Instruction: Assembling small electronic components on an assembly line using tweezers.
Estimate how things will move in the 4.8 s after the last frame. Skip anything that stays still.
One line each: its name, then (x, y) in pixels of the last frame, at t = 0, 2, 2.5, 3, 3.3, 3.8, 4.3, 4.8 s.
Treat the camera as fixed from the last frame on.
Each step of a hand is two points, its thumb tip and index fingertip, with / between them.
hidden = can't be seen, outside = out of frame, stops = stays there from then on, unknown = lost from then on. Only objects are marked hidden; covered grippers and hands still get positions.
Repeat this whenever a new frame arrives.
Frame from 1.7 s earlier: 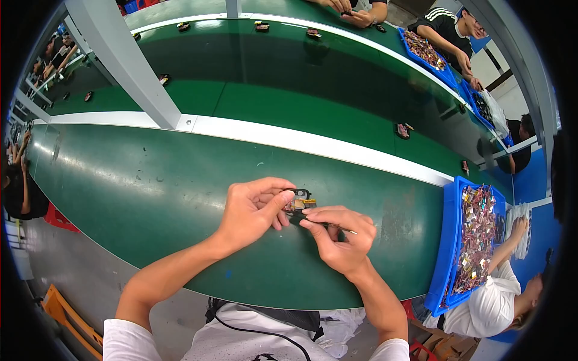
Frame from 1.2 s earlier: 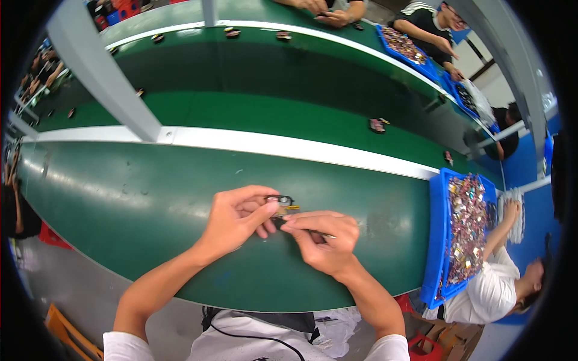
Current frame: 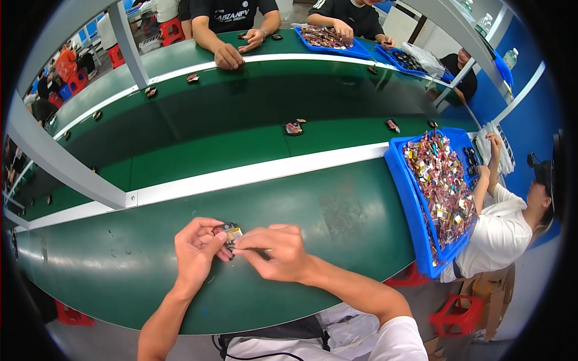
black tweezers: (253, 250) (265, 226) (269, 223) (267, 222) (267, 222) (268, 224) (272, 244) (272, 242)
small black casing with circuit board and battery: (228, 236) (124, 166) stops
small black casing with circuit board and battery: (294, 128) (207, 232) (223, 237) stops
left hand: (223, 234)/(223, 227) (213, 226)/(211, 222) (229, 235)/(226, 230) (230, 237)/(227, 231) (231, 238)/(228, 230) (225, 234)/(234, 227) stops
right hand: (242, 248)/(242, 245) (248, 236)/(251, 230) (253, 234)/(258, 227) (251, 233)/(256, 227) (252, 233)/(257, 228) (253, 235)/(256, 227) (250, 246)/(251, 245) (250, 245)/(252, 244)

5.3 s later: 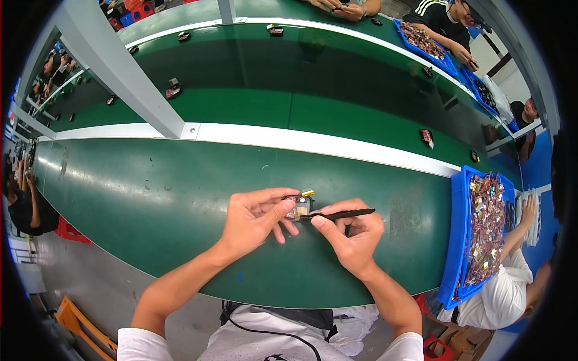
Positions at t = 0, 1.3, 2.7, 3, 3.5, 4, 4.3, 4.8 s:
black tweezers: (340, 215) (337, 226) (310, 237) hidden hidden hidden hidden (325, 201)
small black casing with circuit board and battery: (300, 207) (301, 206) (300, 209) (298, 206) (301, 202) (302, 201) (303, 198) (245, 92)
left hand: (290, 202)/(297, 192) (288, 204)/(298, 191) (284, 208)/(286, 197) (273, 198)/(277, 189) (271, 192)/(272, 183) (273, 193)/(274, 181) (272, 186)/(276, 179) (227, 88)/(224, 85)
right hand: (315, 217)/(324, 209) (314, 225)/(320, 221) (300, 230)/(303, 230) (302, 228)/(305, 231) (298, 222)/(302, 230) (292, 220)/(299, 231) (298, 217)/(300, 225) (313, 200)/(322, 198)

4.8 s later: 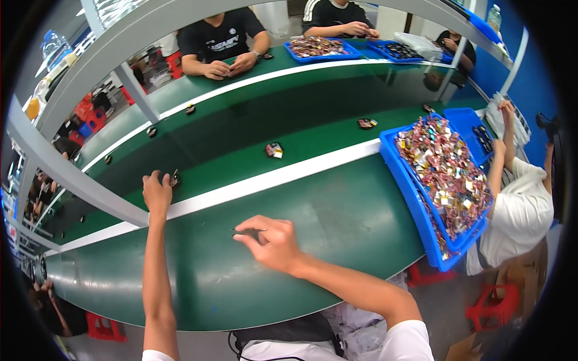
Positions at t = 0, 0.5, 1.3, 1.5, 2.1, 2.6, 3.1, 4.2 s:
black tweezers: (248, 234) (253, 235) (239, 235) (243, 231) (263, 212) (273, 216) (263, 234) (265, 226)
small black casing with circuit board and battery: (174, 179) (162, 188) stops
small black casing with circuit board and battery: (274, 150) (261, 155) (211, 199) (209, 224) (223, 232) (217, 229) (212, 232) (220, 236)
left hand: (168, 179)/(167, 177) (261, 145)/(258, 152) (192, 190)/(189, 194) (191, 214)/(190, 220) (211, 226)/(213, 226) (228, 231)/(231, 229) (230, 233)/(231, 230) (238, 239)/(238, 232)
right hand: (240, 237)/(243, 232) (243, 238)/(246, 232) (231, 240)/(235, 233) (234, 237)/(239, 231) (251, 220)/(256, 213) (259, 223)/(264, 218) (251, 242)/(253, 234) (254, 236)/(257, 230)

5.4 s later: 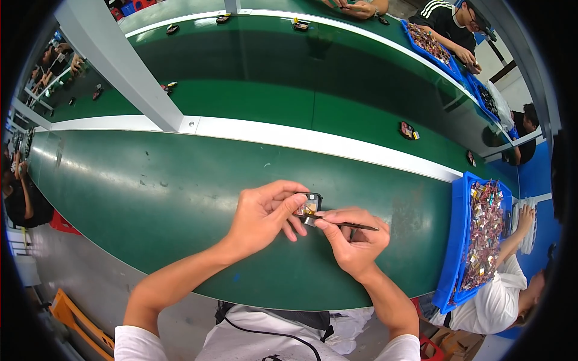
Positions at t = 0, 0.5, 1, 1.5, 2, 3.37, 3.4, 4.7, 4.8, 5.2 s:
black tweezers: (343, 224) (344, 223) (342, 225) (340, 229) (342, 232) (331, 203) (336, 203) (355, 194) (357, 198) (347, 209)
small black casing with circuit board and battery: (308, 207) (308, 208) (308, 207) (308, 208) (308, 209) (234, 75) (220, 76) stops
small black casing with circuit board and battery: (408, 131) (408, 131) (408, 131) (408, 131) (408, 131) (408, 131) (408, 131) (297, 178) (299, 185) (306, 197)
right hand: (321, 219)/(328, 217) (319, 220)/(328, 216) (318, 222)/(328, 217) (319, 224)/(327, 219) (319, 225)/(325, 223) (322, 199)/(333, 196) (320, 198)/(331, 196) (335, 197)/(343, 192) (336, 200)/(344, 194) (326, 210)/(335, 203)

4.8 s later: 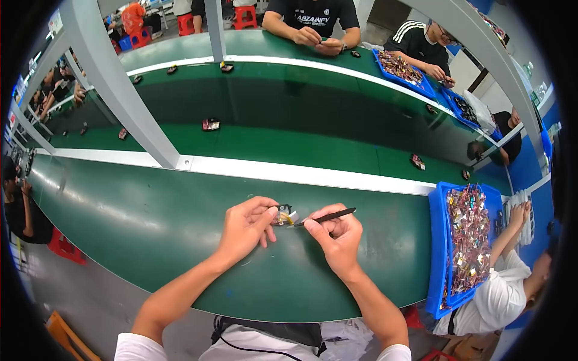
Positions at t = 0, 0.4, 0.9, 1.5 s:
black tweezers: (327, 218) (319, 228) (319, 226) (320, 222)
left hand: (274, 209)/(278, 208) (279, 220)/(282, 216) (283, 224)/(285, 216) (286, 228)/(289, 217)
right hand: (308, 221)/(315, 216) (301, 230)/(307, 223) (301, 229)/(307, 223) (304, 226)/(308, 222)

